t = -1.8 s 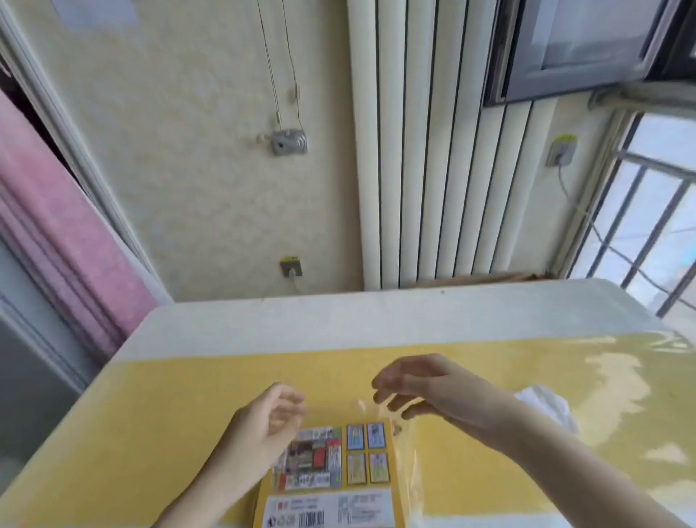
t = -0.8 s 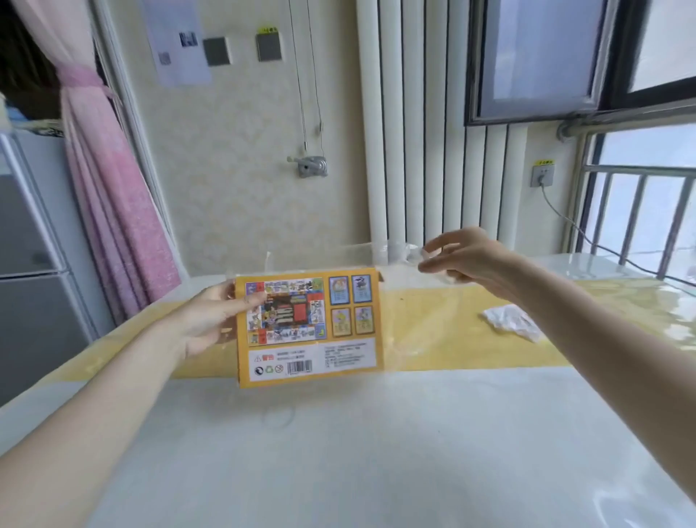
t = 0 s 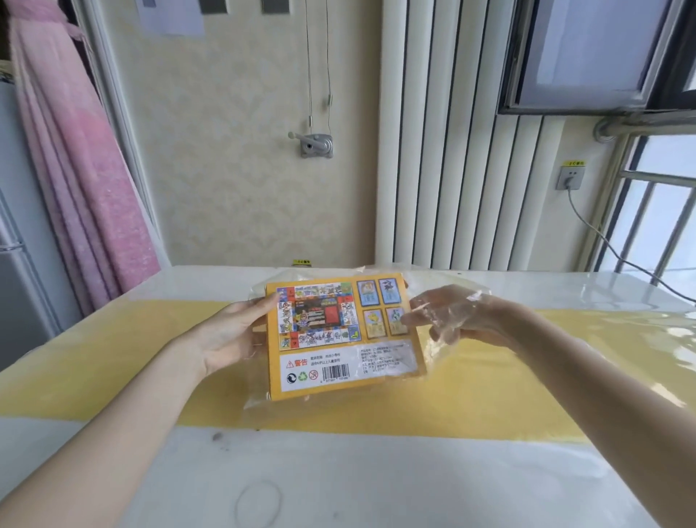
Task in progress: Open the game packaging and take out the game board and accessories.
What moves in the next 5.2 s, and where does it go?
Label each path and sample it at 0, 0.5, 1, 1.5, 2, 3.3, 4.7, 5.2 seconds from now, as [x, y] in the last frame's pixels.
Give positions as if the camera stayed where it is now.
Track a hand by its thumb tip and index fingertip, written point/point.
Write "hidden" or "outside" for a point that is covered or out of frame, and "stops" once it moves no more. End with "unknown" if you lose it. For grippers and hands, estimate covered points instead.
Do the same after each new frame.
yellow game box: [343, 334] [394, 274] [369, 279] [329, 324] [342, 379] [317, 343] [158, 313] [181, 307]
clear plastic wrapper: [364, 332] [219, 295] [246, 294] [212, 269] stops
clear plastic tray: hidden hidden hidden hidden hidden hidden [366, 336] [337, 329]
colorful folding game board: hidden hidden hidden hidden hidden hidden [371, 314] [343, 316]
left hand: [287, 297]/[296, 308] [165, 272]/[159, 274] [191, 334]/[217, 312] [298, 297]/[302, 270] [405, 367]/[371, 253] [374, 401]/[396, 266] [247, 311]/[202, 231] [219, 327]/[233, 295]
right hand: [402, 324]/[406, 320] [433, 268]/[445, 265] [397, 274]/[417, 265] [394, 311]/[380, 292] [408, 302]/[378, 282] [386, 308]/[388, 322] [389, 308]/[414, 292] [358, 310]/[380, 299]

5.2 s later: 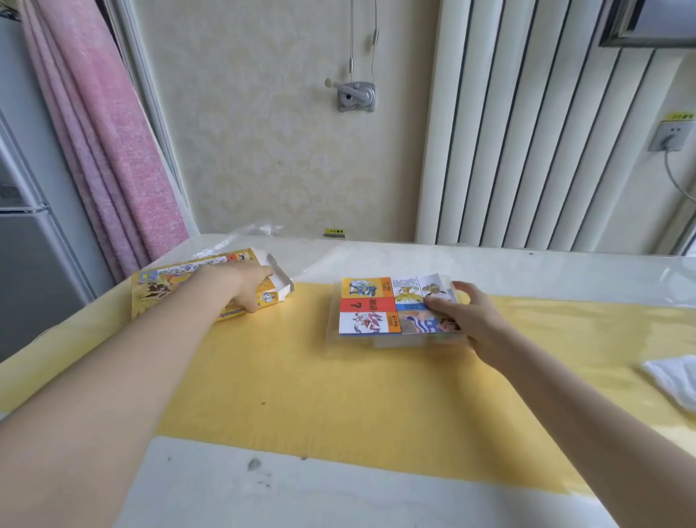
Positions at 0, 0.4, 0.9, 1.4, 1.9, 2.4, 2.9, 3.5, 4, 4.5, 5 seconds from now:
clear plastic tray: [397, 324] [436, 360] [514, 428] [512, 432] [512, 432] [512, 432] [503, 432] [665, 389] outside stops
colorful folding game board: [398, 305] [436, 328] [499, 382] [505, 343] [537, 309] [393, 169] [418, 253] [438, 268] [491, 215] [527, 274] [524, 264]
stack of blue play money: hidden hidden hidden [494, 438] [494, 438] [494, 438] [494, 438] [658, 408] [690, 391] stops
colorful pawns and die: hidden hidden hidden [578, 455] [578, 455] [578, 455] [578, 455] outside hidden hidden hidden
left hand: [251, 310]/[266, 271] [403, 316]/[401, 279] [462, 431]/[444, 348] [435, 360]/[422, 310] [478, 297]/[479, 269] [334, 193]/[348, 166] [381, 265]/[398, 241] [433, 282]/[443, 281] [427, 85]/[443, 70] [464, 226]/[437, 242] [449, 189]/[459, 182]
right hand: [420, 300]/[444, 285] [465, 316]/[488, 294] [548, 365]/[557, 342] [564, 370]/[572, 317] [585, 316]/[597, 251] [510, 413]/[519, 333] [459, 450]/[437, 336] [603, 387]/[606, 319] [549, 186]/[529, 186] [568, 163]/[548, 166] [579, 199]/[538, 225]

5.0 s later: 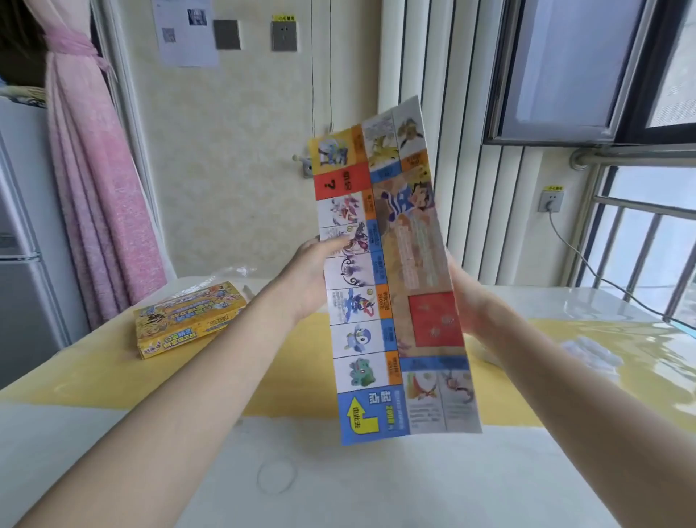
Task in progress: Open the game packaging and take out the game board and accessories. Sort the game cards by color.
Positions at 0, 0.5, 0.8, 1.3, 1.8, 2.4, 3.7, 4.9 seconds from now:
clear plastic tray: [484, 354] [484, 354] [484, 354] [484, 354] [484, 354] [484, 354] [520, 349] [518, 365]
colorful folding game board: [389, 278] [378, 295] [430, 314] [392, 316] [389, 349] [333, 384] [317, 383] [317, 383]
white paper stack: [512, 342] [512, 342] [512, 342] [512, 342] [512, 342] [512, 342] [528, 339] [452, 317]
left hand: [353, 240]/[363, 236] [294, 291]/[295, 287] [313, 255]/[309, 216] [363, 333]/[380, 298] [367, 356]/[364, 341] [349, 401]/[344, 363] [476, 355]/[473, 344] [482, 340]/[485, 338]
right hand: [407, 245]/[389, 257] [439, 223]/[444, 214] [407, 238]/[399, 219] [373, 248]/[373, 225] [392, 359]/[396, 342] [375, 387]/[393, 360] [511, 352]/[520, 322] [514, 318]/[503, 315]

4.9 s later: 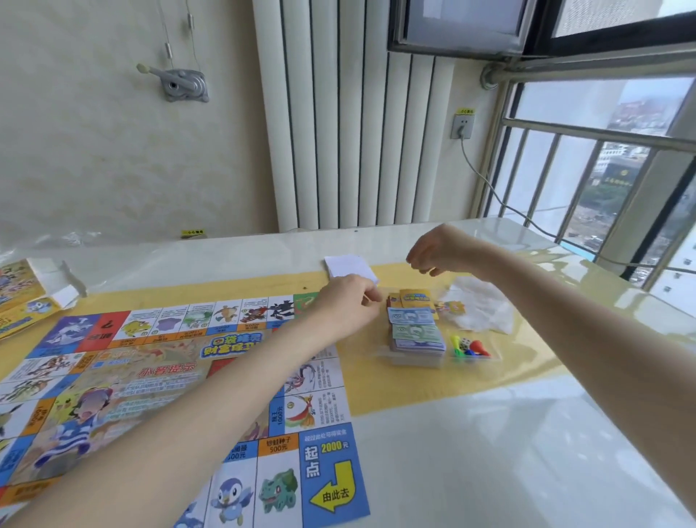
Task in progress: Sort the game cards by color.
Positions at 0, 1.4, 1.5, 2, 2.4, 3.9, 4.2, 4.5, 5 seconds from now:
stack of blue play money: [415, 333] [415, 333] [415, 333] [413, 348] [412, 349] [421, 344] [421, 311] [415, 373] [410, 393]
left hand: [380, 300]/[385, 294] [373, 319]/[384, 320] [378, 322]/[387, 329] [424, 323]/[405, 324] [418, 301]/[393, 301] [414, 326]/[407, 321] [404, 305]/[416, 288] [411, 371]/[408, 354] [403, 405]/[411, 376]
right hand: [417, 266]/[405, 264] [425, 327]/[423, 327] [421, 351]/[423, 350] [419, 340]/[418, 337] [418, 339]/[415, 335] [420, 335]/[420, 333] [407, 336]/[417, 315] [416, 400]/[409, 369] [419, 413]/[412, 384]

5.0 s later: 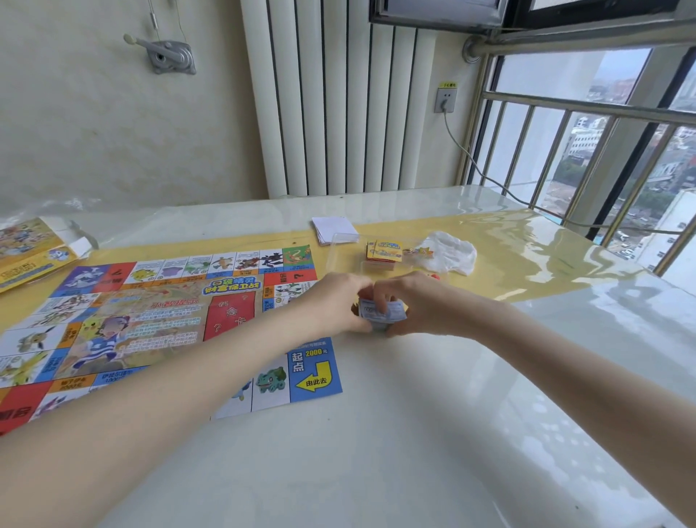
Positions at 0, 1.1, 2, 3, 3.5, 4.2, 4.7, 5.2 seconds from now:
stack of blue play money: [381, 312] [385, 291] stops
stack of yellow game cards: [383, 254] [383, 254] [380, 243] [403, 201] [441, 251] [441, 297] stops
colorful pawns and die: [431, 258] [431, 258] [431, 258] [431, 258] [431, 258] [431, 258] [418, 249] [426, 251]
left hand: [375, 322]/[382, 302] [346, 222]/[356, 228] [371, 216]/[363, 223] [408, 181]/[428, 198] [418, 223]/[414, 218] [361, 264]/[371, 265] stops
right hand: [388, 329]/[383, 307] [394, 221]/[385, 222] [381, 236]/[382, 233] [390, 230]/[402, 195] [444, 281]/[441, 243] [431, 256]/[426, 251] [418, 267]/[410, 257] [418, 260]/[411, 262]

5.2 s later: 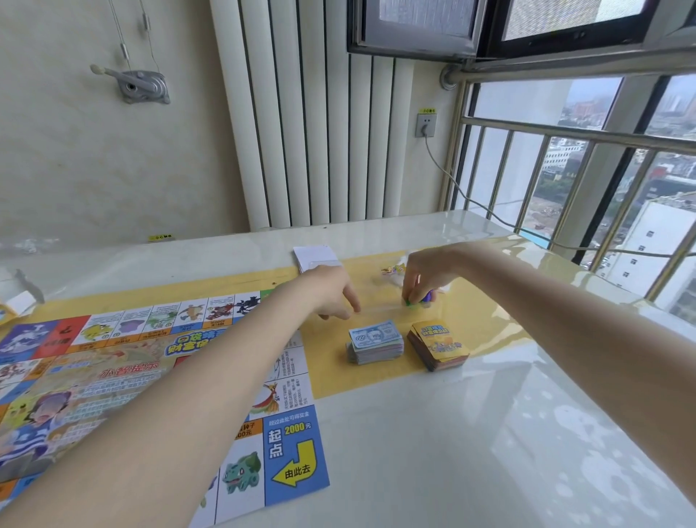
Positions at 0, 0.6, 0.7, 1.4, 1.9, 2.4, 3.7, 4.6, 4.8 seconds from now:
colorful pawns and die: [420, 298] [419, 292] [419, 289] [467, 323] stops
bunch of small cardboard tokens: [394, 271] [394, 271] [394, 271] [394, 271] [381, 269] [384, 270] [461, 296] [464, 301] [464, 301]
left hand: [348, 311]/[361, 311] [347, 312]/[361, 311] [347, 312]/[361, 311] [348, 313]/[360, 314] [350, 312]/[362, 312] [350, 312]/[363, 313] [346, 311]/[357, 314] [345, 310]/[359, 313] [339, 296]/[358, 300]
right hand: [409, 300]/[402, 301] [414, 302]/[407, 301] [414, 297]/[406, 295] [463, 298]/[451, 296] [386, 276]/[373, 278] [388, 277]/[375, 271] [476, 300]/[469, 291] [449, 272]/[422, 278] [452, 284]/[426, 272]

